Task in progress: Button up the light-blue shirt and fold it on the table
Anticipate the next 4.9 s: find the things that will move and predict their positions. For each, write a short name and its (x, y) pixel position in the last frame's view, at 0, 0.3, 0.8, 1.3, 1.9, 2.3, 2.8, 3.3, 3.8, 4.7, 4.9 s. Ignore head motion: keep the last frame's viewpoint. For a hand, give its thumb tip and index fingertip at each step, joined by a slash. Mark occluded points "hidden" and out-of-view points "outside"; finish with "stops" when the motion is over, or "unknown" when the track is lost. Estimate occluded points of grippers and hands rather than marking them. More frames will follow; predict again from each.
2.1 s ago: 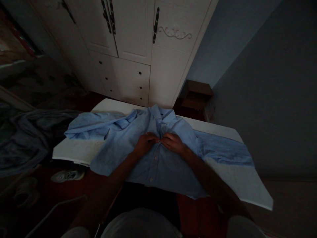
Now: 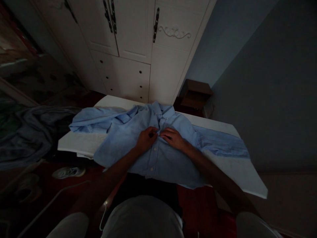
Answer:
left hand: (157, 135)/(158, 130) (157, 134)/(158, 131) (158, 135)/(160, 133) (157, 133)/(159, 129) (157, 133)/(157, 136) (156, 134)/(157, 136) (150, 133)/(152, 128) (151, 132)/(145, 127) (158, 123)/(158, 122) (161, 122)/(162, 123) (160, 122)/(162, 123)
right hand: (161, 136)/(159, 136) (160, 135)/(158, 136) (160, 135)/(160, 136) (161, 136)/(161, 137) (161, 136)/(160, 138) (159, 136)/(159, 139) (170, 137)/(172, 130) (174, 137)/(176, 131) (165, 124)/(156, 119) (164, 124)/(161, 123) (164, 124)/(161, 124)

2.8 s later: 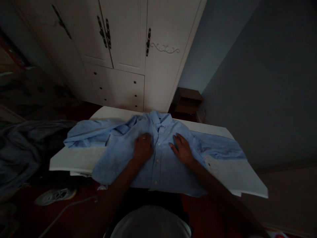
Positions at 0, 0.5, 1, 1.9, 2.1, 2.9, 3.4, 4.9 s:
left hand: (150, 142)/(152, 137) (151, 141)/(145, 136) (157, 131)/(157, 131) (160, 130)/(162, 131) (160, 130)/(161, 131) (161, 129)/(161, 129) (162, 132)/(162, 133) (159, 132)/(162, 134)
right hand: (170, 145)/(171, 137) (175, 144)/(175, 138) (165, 132)/(155, 127) (164, 132)/(160, 131) (163, 132)/(161, 132) (163, 131)/(161, 131) (162, 131)/(161, 132) (162, 132)/(158, 127)

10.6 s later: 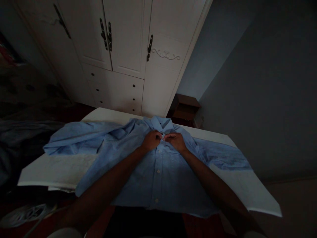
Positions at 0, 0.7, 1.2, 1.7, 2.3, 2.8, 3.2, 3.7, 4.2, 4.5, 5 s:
left hand: (160, 137)/(164, 138) (160, 135)/(164, 136) (161, 136)/(165, 137) (162, 135)/(166, 136) (163, 133)/(163, 135) (163, 133)/(161, 137) (165, 135)/(164, 139) (164, 134)/(162, 139) (162, 132)/(161, 136) (164, 132)/(164, 136) (158, 129)/(161, 125)

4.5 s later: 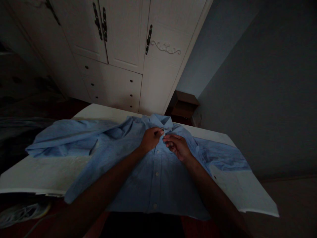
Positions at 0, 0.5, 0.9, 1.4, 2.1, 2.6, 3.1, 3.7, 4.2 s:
left hand: (163, 132)/(164, 136) (157, 129)/(160, 124) (163, 135)/(163, 138) (161, 135)/(161, 138) (163, 137)/(163, 138) (159, 142)/(160, 134) (155, 130)/(158, 125) (155, 121)/(156, 122) (159, 131)/(162, 128)
right hand: (167, 136)/(165, 137) (166, 138)/(166, 139) (164, 139)/(164, 140) (166, 139)/(165, 140) (165, 138)/(165, 140) (161, 137)/(164, 139) (172, 132)/(167, 125) (170, 124)/(167, 122) (166, 130)/(164, 129)

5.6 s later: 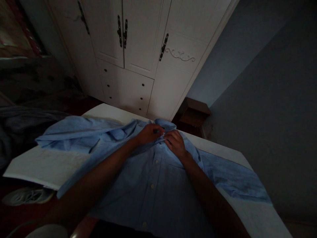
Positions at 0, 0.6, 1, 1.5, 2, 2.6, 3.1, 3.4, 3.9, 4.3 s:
left hand: (162, 134)/(165, 133) (162, 137)/(165, 134) (160, 140)/(164, 135) (164, 138)/(163, 135) stops

